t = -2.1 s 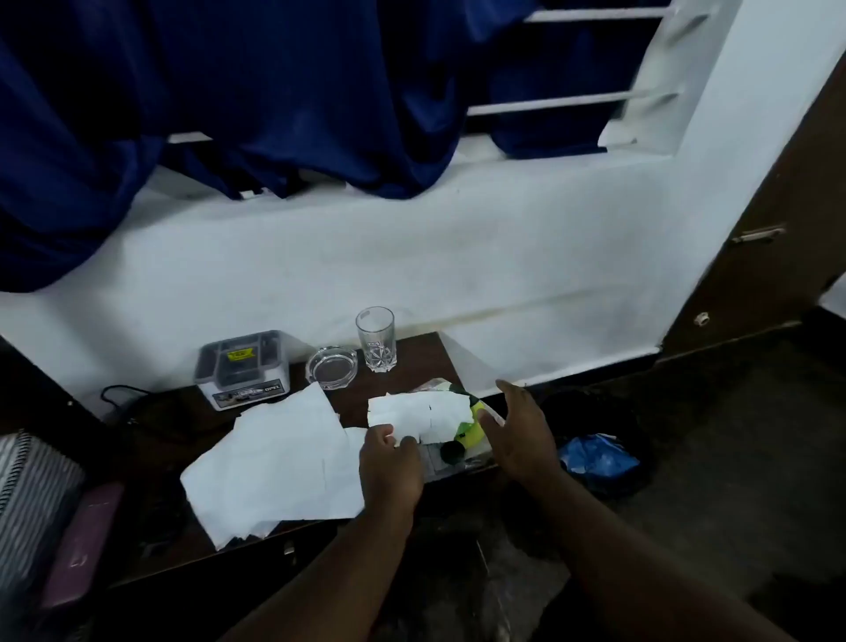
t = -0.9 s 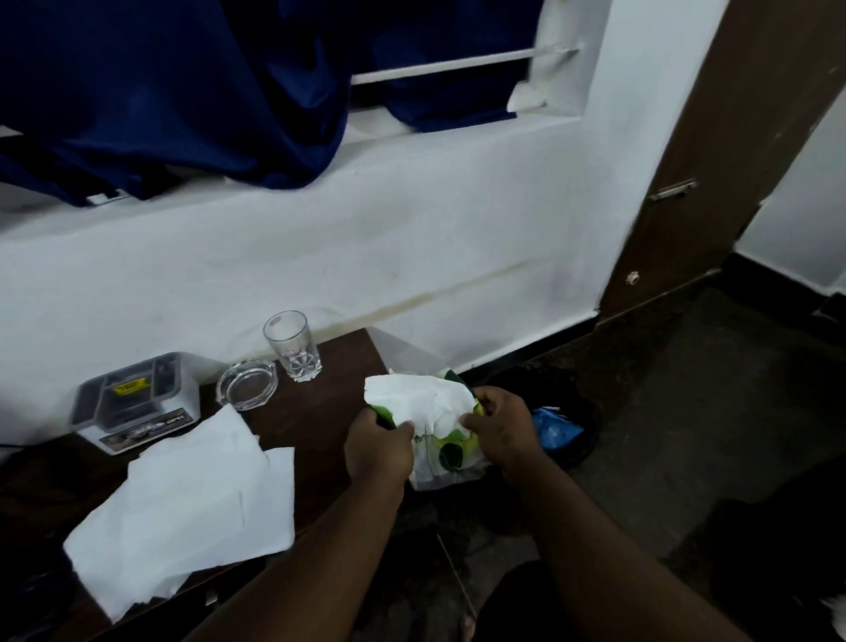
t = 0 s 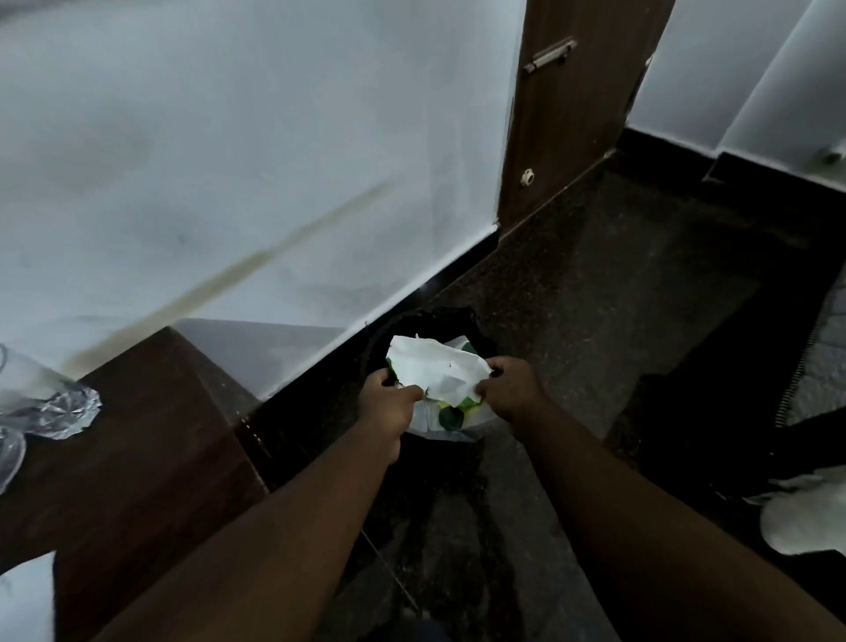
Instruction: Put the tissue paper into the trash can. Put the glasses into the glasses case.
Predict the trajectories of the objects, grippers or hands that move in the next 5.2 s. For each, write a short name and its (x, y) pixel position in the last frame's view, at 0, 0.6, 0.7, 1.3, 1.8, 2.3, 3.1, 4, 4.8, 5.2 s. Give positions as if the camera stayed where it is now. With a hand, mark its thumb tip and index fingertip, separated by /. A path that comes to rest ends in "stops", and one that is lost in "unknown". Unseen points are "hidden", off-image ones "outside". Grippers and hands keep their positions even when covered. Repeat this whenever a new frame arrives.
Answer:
white tissue paper with green-and-white packet: (440, 383) (432, 374) (431, 372) (438, 359) stops
left hand: (423, 392)/(390, 374) (423, 359)/(408, 360) (427, 375)/(420, 368) (419, 393)/(405, 373) (304, 407)/(272, 364) outside unknown
right hand: (476, 395)/(477, 377) (466, 375)/(480, 344) (464, 379)/(472, 336) (442, 389)/(448, 347) (317, 415)/(346, 345) outside outside outside outside unknown

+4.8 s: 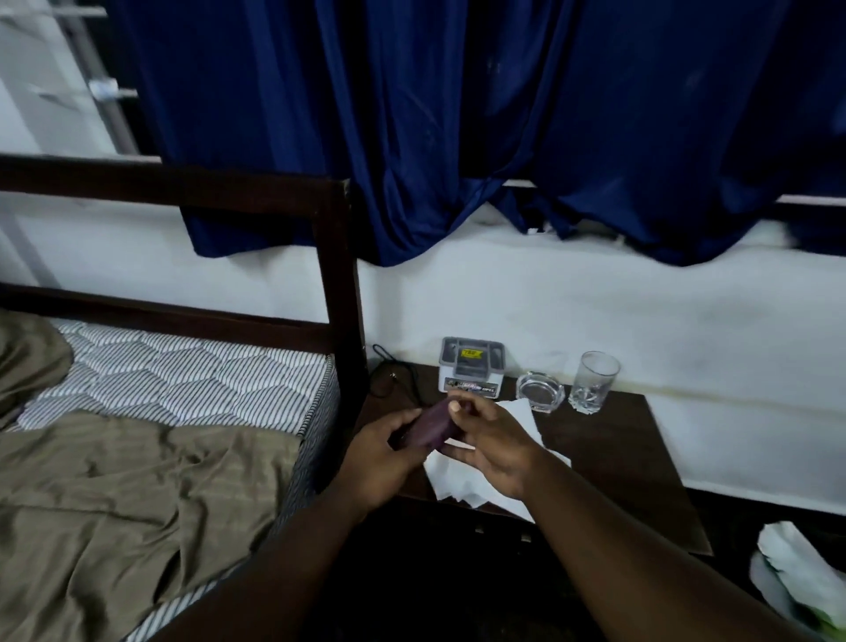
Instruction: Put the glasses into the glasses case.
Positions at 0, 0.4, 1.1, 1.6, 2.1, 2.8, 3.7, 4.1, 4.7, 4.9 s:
purple glasses case: (430, 426) (527, 411) (617, 414) (576, 415) (532, 422) (416, 420) (345, 418) (342, 418) (346, 420) (372, 429)
blue-framed glasses: (399, 439) (399, 439) (399, 439) (399, 439) (399, 439) (399, 439) (399, 439) (392, 451) (408, 423) (419, 410)
left hand: (429, 453)/(429, 413) (526, 428)/(528, 401) (559, 415)/(592, 390) (536, 408)/(543, 391) (503, 411)/(511, 405) (361, 400)/(387, 409) (293, 412)/(306, 414) (292, 413)/(305, 414) (293, 413)/(304, 414) (317, 412)/(335, 416)
right hand: (449, 407)/(444, 400) (541, 417)/(539, 392) (614, 413)/(599, 396) (612, 418)/(603, 384) (569, 426)/(553, 392) (460, 444)/(462, 415) (382, 435)/(408, 431) (395, 442)/(406, 436) (410, 421)/(421, 420) (424, 408)/(431, 399)

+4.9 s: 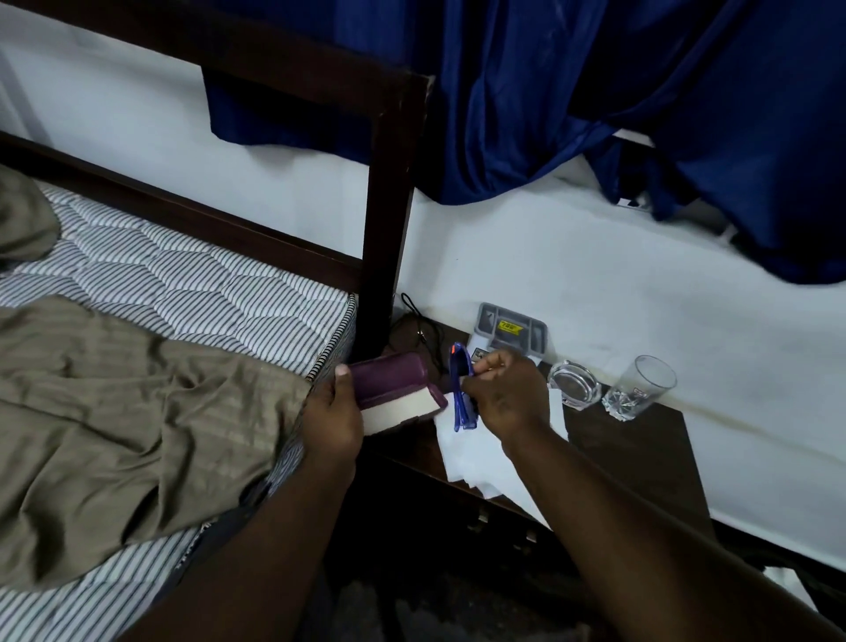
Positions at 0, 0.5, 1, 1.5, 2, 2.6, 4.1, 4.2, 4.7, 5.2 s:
purple glasses case: (395, 393) (449, 447) (474, 475) (526, 512) (535, 533) (532, 525) (524, 480) (527, 473) (514, 460) (458, 434)
blue-framed glasses: (461, 388) (457, 455) (519, 511) (580, 528) (577, 558) (562, 546) (546, 515) (552, 512) (514, 486) hidden
left hand: (339, 362)/(355, 369) (410, 390)/(435, 412) (454, 407)/(469, 441) (500, 431)/(521, 455) (510, 436)/(534, 470) (512, 427)/(536, 462) (505, 416)/(522, 438) (503, 412)/(524, 438) (468, 393)/(505, 429) (434, 428)/(439, 418)
right hand: (463, 384)/(473, 376) (470, 437)/(453, 432) (542, 478)/(509, 476) (596, 507)/(599, 508) (582, 532)/(587, 532) (574, 534)/(566, 510) (555, 512)/(544, 484) (564, 489)/(561, 473) (601, 426)/(549, 439) (496, 421)/(488, 410)

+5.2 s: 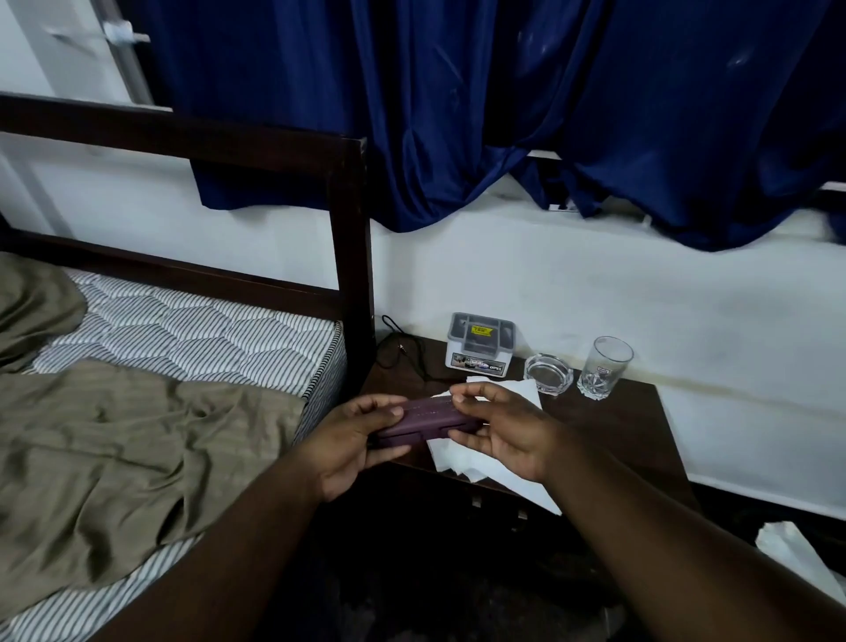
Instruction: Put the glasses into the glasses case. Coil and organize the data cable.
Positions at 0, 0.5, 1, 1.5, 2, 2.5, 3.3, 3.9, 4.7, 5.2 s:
purple glasses case: (426, 420) (390, 411) (376, 414) (373, 417) (379, 398) (375, 409) stops
black data cable: (402, 348) (402, 348) (402, 348) (402, 348) (400, 348) (406, 341) (432, 298) (416, 264) (448, 138) (586, 214)
left hand: (401, 414)/(408, 408) (384, 427)/(374, 408) (376, 444)/(360, 420) (374, 445)/(359, 428) (393, 398)/(381, 372) (401, 385)/(394, 361) (439, 319)/(426, 284) (402, 291)/(398, 297) (434, 139)/(449, 139) (602, 156)/(605, 198)
right hand: (452, 402)/(448, 395) (406, 380)/(417, 377) (386, 387)/(394, 384) (376, 392)/(386, 385) (412, 360)/(418, 350) (416, 355)/(421, 352) (433, 260)/(435, 258) (514, 105)/(517, 96) outside unknown

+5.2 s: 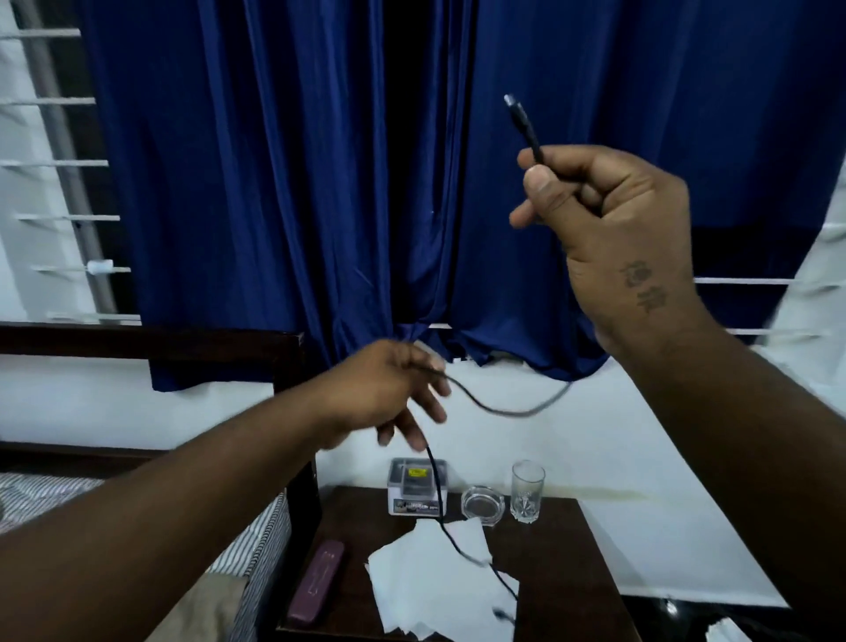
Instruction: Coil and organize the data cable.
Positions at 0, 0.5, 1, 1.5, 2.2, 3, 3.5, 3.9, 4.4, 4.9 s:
black data cable: (435, 397) (617, 468) (649, 473) (505, 376) (506, 431) (485, 450) (462, 438) (452, 496) (493, 523) (438, 495)
left hand: (431, 369)/(441, 389) (548, 443)/(519, 396) (531, 372)/(511, 428) (461, 252)/(496, 274) (516, 403)/(531, 448) (493, 427)/(512, 457) (458, 393)/(471, 429) (465, 460)/(474, 495) (486, 478)/(487, 529) (433, 443)/(432, 485)
right hand: (539, 174)/(528, 162) (527, 307)/(547, 322) (550, 334)/(548, 360) (518, 414)/(490, 419) (552, 355)/(563, 370) (543, 401)/(538, 412) (500, 456)/(483, 475) (490, 509)/(496, 527) (525, 429)/(534, 447) (479, 548)/(460, 547)

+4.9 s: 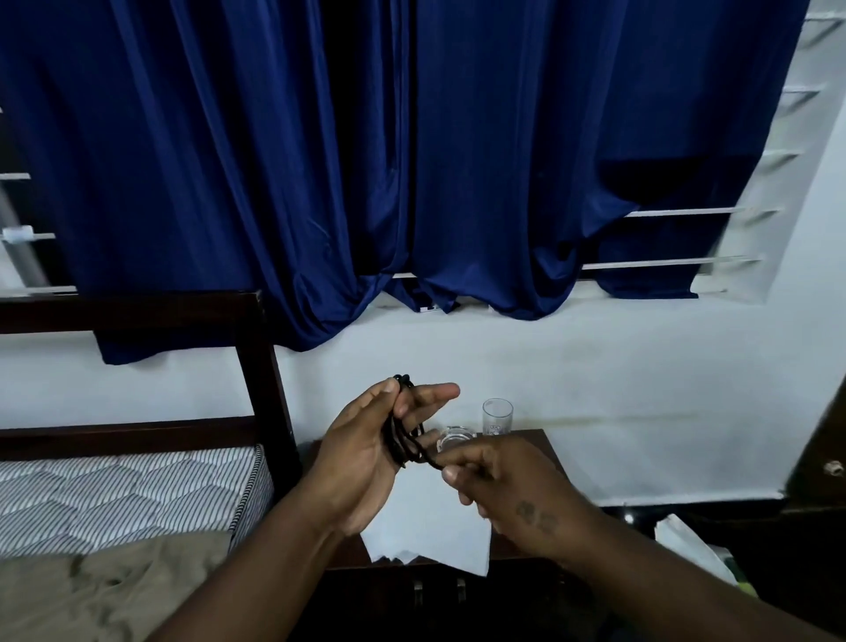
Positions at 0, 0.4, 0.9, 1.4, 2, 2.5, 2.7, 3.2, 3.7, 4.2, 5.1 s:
black data cable: (406, 426) (416, 441) (426, 432) (436, 430) (430, 424) (431, 430) (433, 432) (429, 431) (392, 411) (382, 407) (393, 414)
left hand: (396, 376)/(398, 415) (410, 391)/(430, 424) (408, 377)/(428, 414) (414, 378)/(435, 414) (402, 379)/(419, 420) (408, 383)/(439, 422) (404, 383)/(421, 426) (394, 382)/(410, 422) (351, 372)/(354, 416) (341, 366)/(350, 410) (348, 371)/(372, 412)
right hand: (448, 469)/(430, 471) (439, 475)/(431, 462) (443, 437)/(434, 444) (423, 451)/(440, 431) (424, 442)/(433, 449) (421, 433)/(448, 398) (432, 424)/(446, 422) (450, 400)/(453, 417) (463, 445)/(458, 444) (448, 485)/(456, 494) (425, 428)/(418, 450)

